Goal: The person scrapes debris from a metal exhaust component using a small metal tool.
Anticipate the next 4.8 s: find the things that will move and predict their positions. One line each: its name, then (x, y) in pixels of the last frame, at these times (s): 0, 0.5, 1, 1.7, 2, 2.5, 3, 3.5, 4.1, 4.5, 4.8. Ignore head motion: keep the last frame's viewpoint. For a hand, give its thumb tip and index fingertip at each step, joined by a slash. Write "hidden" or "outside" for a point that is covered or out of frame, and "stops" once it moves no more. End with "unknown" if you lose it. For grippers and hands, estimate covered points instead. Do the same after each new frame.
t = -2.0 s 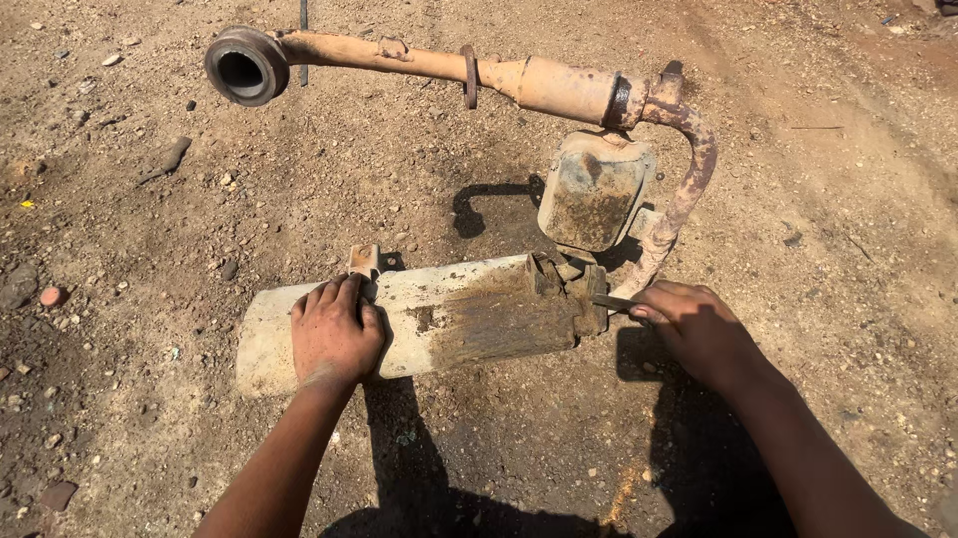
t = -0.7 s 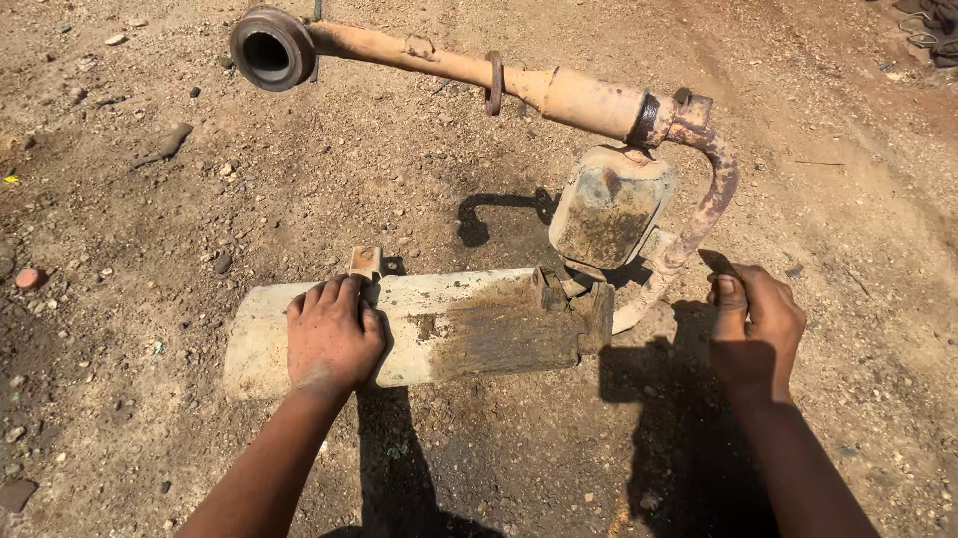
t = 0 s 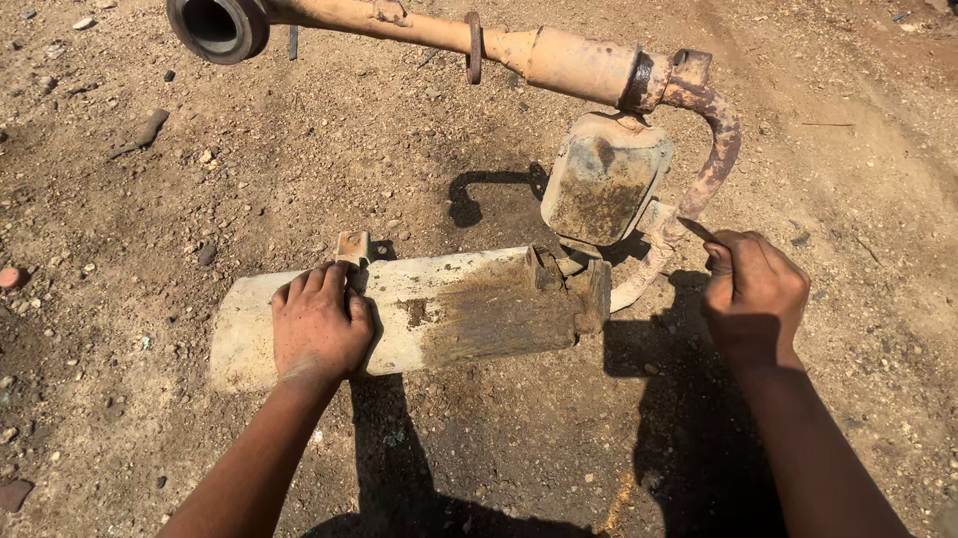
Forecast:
flat metal scraper blade: (709, 238) (743, 229) (729, 215) (660, 267) (641, 284) (649, 267) (629, 306) (637, 296) (643, 305) (618, 345) (620, 343)
left hand: (355, 297)/(337, 264) (357, 297)/(337, 264) (360, 294)/(340, 264) (358, 293)/(338, 258) (359, 294)/(339, 261) (363, 298)/(344, 271) (369, 299)/(348, 267) (371, 305)/(349, 270) (372, 307)/(351, 273) (370, 303)/(350, 271) (368, 299)/(351, 268)
right hand: (712, 251)/(711, 249) (737, 231)/(737, 234) (718, 225)/(708, 228) (665, 278)/(677, 283) (642, 300)/(655, 304) (660, 279)/(669, 288) (632, 322)/(636, 328) (642, 313)/(644, 329) (651, 304)/(637, 321) (614, 332)/(604, 359) (617, 322)/(616, 361)

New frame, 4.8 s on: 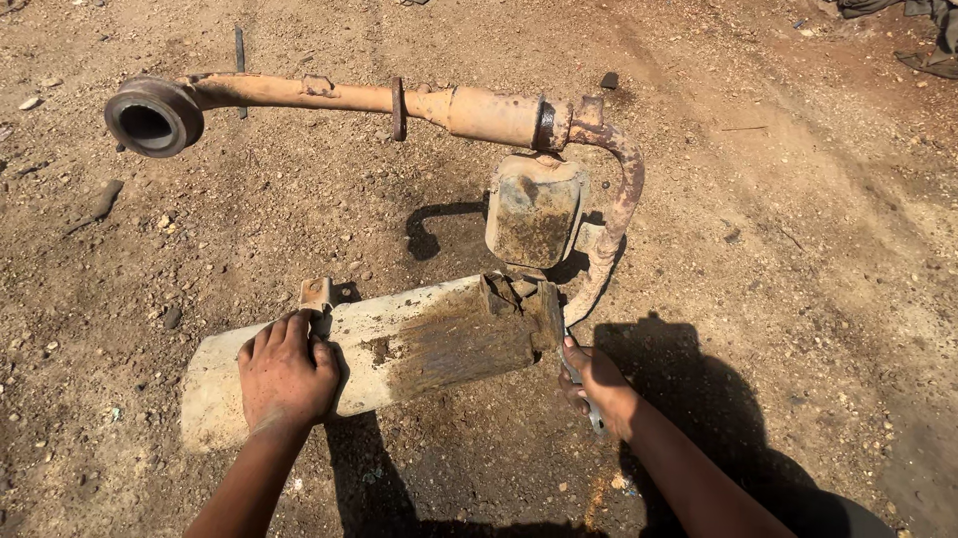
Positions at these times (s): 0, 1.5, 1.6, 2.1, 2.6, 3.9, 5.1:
flat metal scraper blade: (570, 359) (565, 333) (566, 330) (571, 332) (566, 323) (618, 289) (573, 297)
right hand: (565, 338)/(568, 376) (564, 327)/(581, 358) (575, 349)/(574, 361) (578, 325)/(575, 360) (565, 319)/(580, 333) (629, 257)/(625, 315) (581, 292)/(594, 310)

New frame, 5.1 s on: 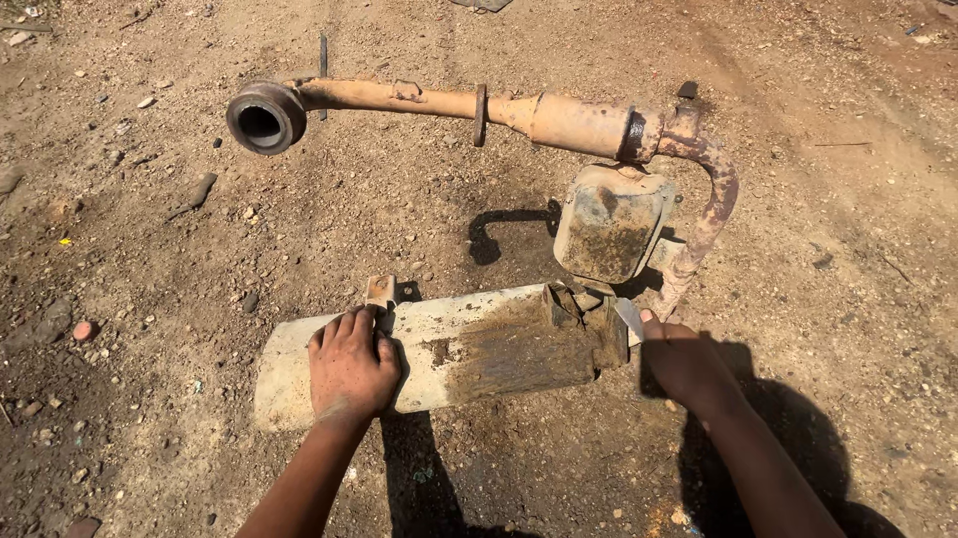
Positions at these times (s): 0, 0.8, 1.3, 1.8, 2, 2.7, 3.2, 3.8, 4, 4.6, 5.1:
flat metal scraper blade: (635, 320) (645, 320) (635, 343) (640, 331) (669, 312) (641, 336) (629, 346) (622, 333) (638, 368) (659, 351) (623, 343)
right hand: (644, 316)/(656, 335) (655, 317)/(658, 337) (653, 341)/(663, 349) (654, 322)/(657, 334) (678, 313)/(673, 322) (638, 322)/(638, 353) (632, 356)/(638, 375) (627, 327)/(624, 351) (634, 357)/(640, 368) (672, 351)/(667, 345) (627, 341)/(619, 333)

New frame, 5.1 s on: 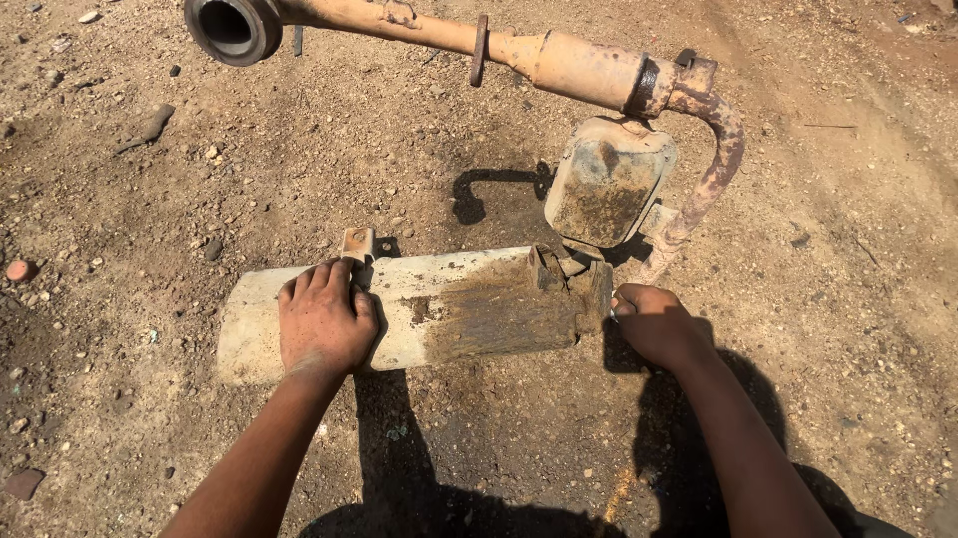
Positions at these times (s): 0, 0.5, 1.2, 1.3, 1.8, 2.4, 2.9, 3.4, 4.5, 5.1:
rusty exhaust pipe with muffler: (485, 300) (485, 301) (483, 301) (486, 300) (484, 302) (486, 309) (475, 329) (470, 323) (495, 334) (510, 277)
flat metal scraper blade: (615, 311) (620, 313) (695, 319) (678, 321) (624, 339) (633, 339) (695, 413) (672, 399) hidden (657, 346)
left hand: (361, 292)/(338, 258) (360, 294)/(340, 259) (359, 295)/(339, 262) (359, 296)/(340, 261) (359, 295)/(341, 262) (367, 296)/(341, 259) (375, 307)/(364, 275) (309, 213)/(306, 246) (361, 335)/(336, 289) (402, 208)/(387, 190)
right hand: (621, 309)/(612, 301) (624, 300)/(627, 308) (680, 302)/(680, 303) (659, 308)/(658, 312) (615, 299)/(620, 311) (631, 284)/(629, 311) (654, 309)/(684, 296) (640, 312)/(643, 330) (656, 319)/(660, 320) (657, 277)/(660, 286)

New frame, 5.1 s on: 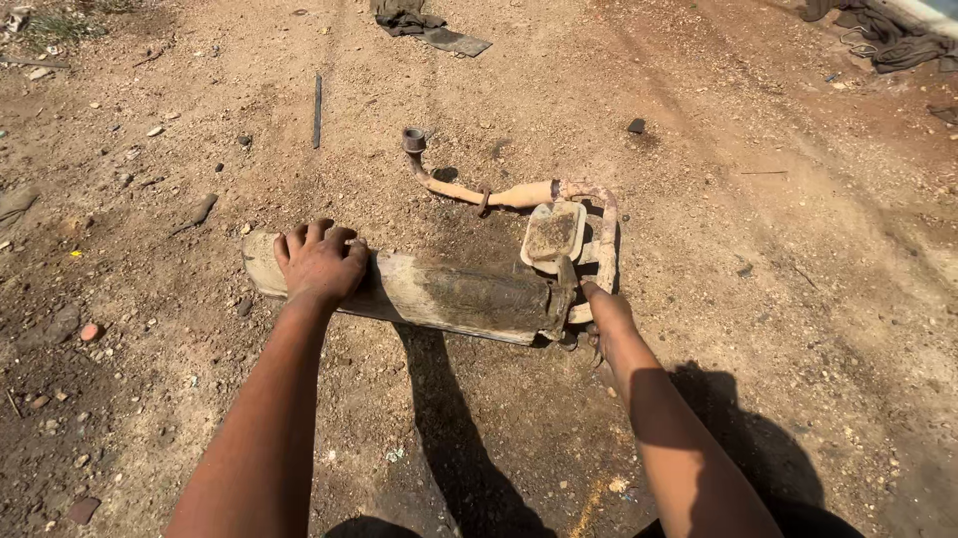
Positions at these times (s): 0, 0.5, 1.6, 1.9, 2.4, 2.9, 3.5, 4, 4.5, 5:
rusty exhaust pipe with muffler: (461, 296) (455, 319) (459, 283) (450, 297) (484, 319) (502, 361) (508, 380) (489, 379) (454, 376) (437, 376)
flat metal scraper blade: (597, 350) (600, 368) (602, 329) (595, 338) (613, 354) (676, 396) (684, 304) (541, 327) (480, 375) (437, 377)
left hand: (364, 243)/(354, 231) (348, 280)/(334, 268) (343, 249)/(318, 205) (292, 303)/(211, 262) (329, 304)/(276, 304) (236, 340)/(236, 377) (226, 310)/(240, 320) (187, 307)/(217, 326) (186, 304)/(199, 316) (189, 311)/(192, 317)
right hand: (586, 287)/(598, 298) (583, 301)/(603, 312) (584, 277)/(590, 282) (580, 277)/(590, 286) (601, 301)/(610, 307) (674, 309)/(668, 305) (654, 308)/(691, 323) (559, 339)/(548, 328) (479, 397)/(415, 352) (424, 373)/(401, 357)

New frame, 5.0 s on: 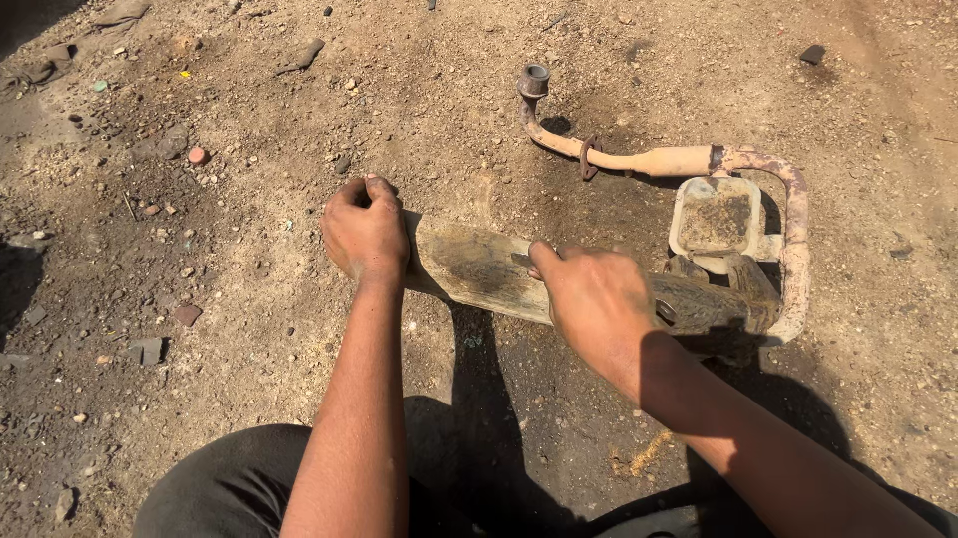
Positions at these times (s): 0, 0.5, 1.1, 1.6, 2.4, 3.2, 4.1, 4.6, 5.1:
rusty exhaust pipe with muffler: (569, 287) (561, 287) (567, 286) (571, 285) (573, 283) (600, 296) (583, 289) (589, 300) (588, 298)
flat metal scraper blade: (587, 285) (570, 280) (609, 300) (569, 306) (566, 302) (515, 315) (549, 301) (583, 319) (583, 318)
right hand: (576, 280)/(556, 261) (525, 264)/(530, 259) (582, 317)/(558, 270) (542, 326)/(520, 270) (521, 295)/(531, 279) (481, 309)/(473, 288) (485, 283)/(512, 284) (509, 285)/(539, 297) (511, 279)/(541, 286)

